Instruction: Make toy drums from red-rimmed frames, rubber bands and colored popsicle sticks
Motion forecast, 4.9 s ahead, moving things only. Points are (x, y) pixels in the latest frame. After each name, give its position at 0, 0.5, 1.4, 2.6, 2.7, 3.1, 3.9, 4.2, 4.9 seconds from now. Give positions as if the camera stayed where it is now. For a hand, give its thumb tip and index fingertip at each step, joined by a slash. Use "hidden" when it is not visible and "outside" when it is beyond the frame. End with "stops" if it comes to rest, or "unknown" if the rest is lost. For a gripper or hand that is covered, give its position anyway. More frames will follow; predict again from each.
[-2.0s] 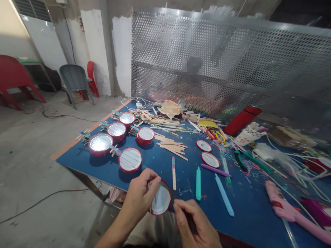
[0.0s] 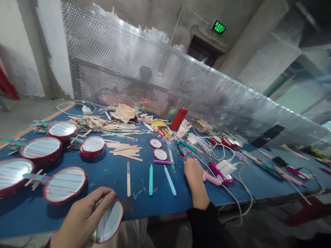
red-rimmed round drum frame: (108, 219) (105, 228) (104, 236) (99, 236) (98, 236) (97, 232) (104, 222) (107, 218) (109, 215)
thin purple rubber band: hidden (151, 170) (119, 200) (111, 205) (111, 207) (109, 204) (113, 217) (116, 213) (116, 209)
left hand: (117, 193)/(117, 198) (114, 198)/(116, 207) (111, 201)/(114, 208) (108, 197)/(106, 209) (107, 199)/(106, 210) (105, 196)/(103, 207) (104, 192)/(106, 199) (108, 191)/(106, 198) (109, 190)/(107, 194)
right hand: (181, 159)/(185, 158) (153, 167)/(152, 174) (127, 188)/(124, 197) (118, 203)/(114, 214) (116, 204)/(112, 218) (115, 202)/(111, 215) (120, 221)/(115, 236) (123, 220)/(119, 234) (132, 216)/(124, 224)

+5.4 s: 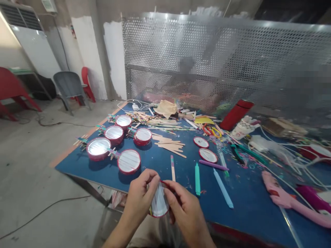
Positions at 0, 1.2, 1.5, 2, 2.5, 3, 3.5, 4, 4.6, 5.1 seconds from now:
red-rimmed round drum frame: (159, 200) (160, 196) (160, 195) (160, 196) (165, 192) (168, 190) (201, 183) (184, 188) (173, 188) (175, 188)
thin purple rubber band: (163, 193) (164, 192) (163, 191) (165, 192) (170, 191) hidden hidden hidden hidden hidden
left hand: (158, 176)/(160, 181) (156, 176)/(159, 179) (155, 176)/(159, 180) (156, 176)/(160, 180) (155, 172)/(159, 174) (163, 184)/(163, 176) (161, 181)/(164, 182) (165, 186)/(165, 177) (173, 209)/(170, 173) (172, 203)/(171, 171)
right hand: (165, 187)/(159, 184) (163, 186)/(166, 184) (164, 186)/(168, 185) (165, 186)/(169, 187) (171, 179)/(170, 178) (174, 175)/(172, 176) (210, 175)/(209, 173) (191, 174)/(192, 173) (179, 181)/(175, 175) (181, 199)/(175, 172)

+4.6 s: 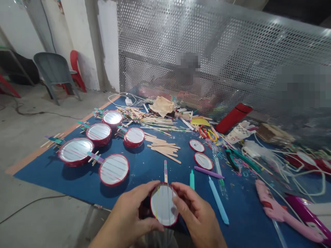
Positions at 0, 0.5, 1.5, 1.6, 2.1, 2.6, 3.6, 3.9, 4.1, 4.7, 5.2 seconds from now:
red-rimmed round drum frame: (165, 205) (165, 197) (168, 183) (167, 183) (168, 184) (167, 183) (168, 185) (168, 190) (167, 192) (191, 187) (195, 192)
purple and teal popsicle stick: (166, 172) (166, 172) (166, 172) (166, 172) (166, 172) (166, 172) (166, 172) (166, 172) (164, 167) (176, 175) (178, 174)
left hand: (164, 231)/(163, 185) (162, 221)/(164, 181) (157, 201)/(164, 175) (157, 201)/(164, 175) (154, 202)/(163, 177) (153, 200)/(163, 176) (157, 201)/(162, 173) (155, 184)/(155, 165) (151, 177)/(154, 166) (150, 178)/(153, 169) (156, 180)/(156, 192)
right hand: (173, 198)/(168, 186) (173, 214)/(168, 183) (172, 202)/(170, 178) (172, 202)/(170, 178) (172, 206)/(169, 180) (164, 204)/(164, 178) (170, 201)/(163, 175) (171, 191)/(172, 172) (163, 201)/(165, 170) (201, 180)/(185, 164) (202, 190)/(189, 164)

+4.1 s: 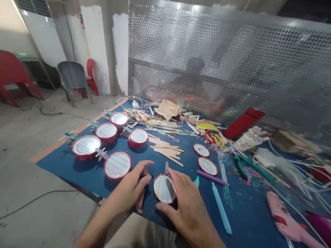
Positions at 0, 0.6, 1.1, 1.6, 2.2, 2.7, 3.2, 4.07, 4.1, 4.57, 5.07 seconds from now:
red-rimmed round drum frame: (165, 189) (184, 183) (187, 187) (159, 207) (154, 202) (165, 198) stops
purple and teal popsicle stick: (167, 168) (176, 176) (178, 175) (163, 169) (158, 170) (167, 173) (169, 170) stops
pink hot glue gun: (285, 223) (285, 223) (285, 223) (285, 223) (285, 223) (285, 223) (285, 223) (285, 223) (285, 223) (285, 223) (278, 209)
short thin wooden stick: hidden hidden hidden hidden hidden hidden hidden (157, 178) (156, 180) (152, 174) (150, 169)
left hand: (151, 175)/(155, 165) (150, 176)/(154, 168) (155, 179)/(155, 189) (153, 170)/(155, 173) (155, 171)/(159, 166) (149, 168)/(151, 164) (153, 174)/(155, 177) (156, 181)/(156, 166) (156, 183)/(157, 171) (149, 172)/(147, 178) (149, 171)/(141, 179)
right hand: (162, 200)/(166, 170) (197, 180)/(184, 165) (198, 190)/(189, 165) (164, 209)/(168, 182) (158, 208)/(164, 175) (160, 206)/(167, 170) (208, 166)/(208, 166) (165, 181)/(166, 180) (162, 183)/(163, 181) (234, 203)/(225, 198) (284, 215)/(289, 211)

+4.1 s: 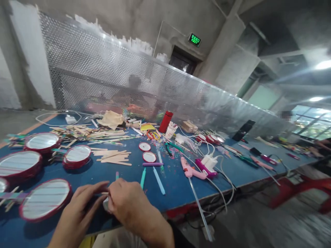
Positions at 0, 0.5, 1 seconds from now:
short thin wooden stick: (105, 194) (100, 191) (97, 187)
left hand: (104, 196)/(106, 185) (96, 190)/(96, 198) (95, 188)/(89, 204)
right hand: (112, 194)/(112, 191) (163, 177)/(159, 177) (190, 171)/(191, 168)

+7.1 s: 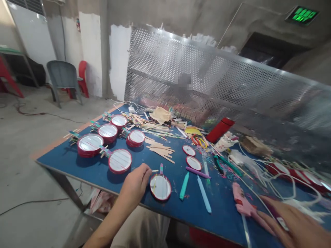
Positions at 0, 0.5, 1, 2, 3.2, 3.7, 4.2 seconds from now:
red-rimmed round drum frame: (160, 187) (159, 186) (160, 189) (162, 194) (159, 200) stops
purple and teal popsicle stick: (161, 169) (161, 169) (162, 171) (160, 171) (155, 176) stops
right hand: (259, 220)/(259, 204) (165, 182)/(165, 177) (153, 194)/(166, 171) (158, 199)/(174, 171) (158, 205)/(167, 174) (157, 206)/(165, 175) (157, 208)/(164, 175)

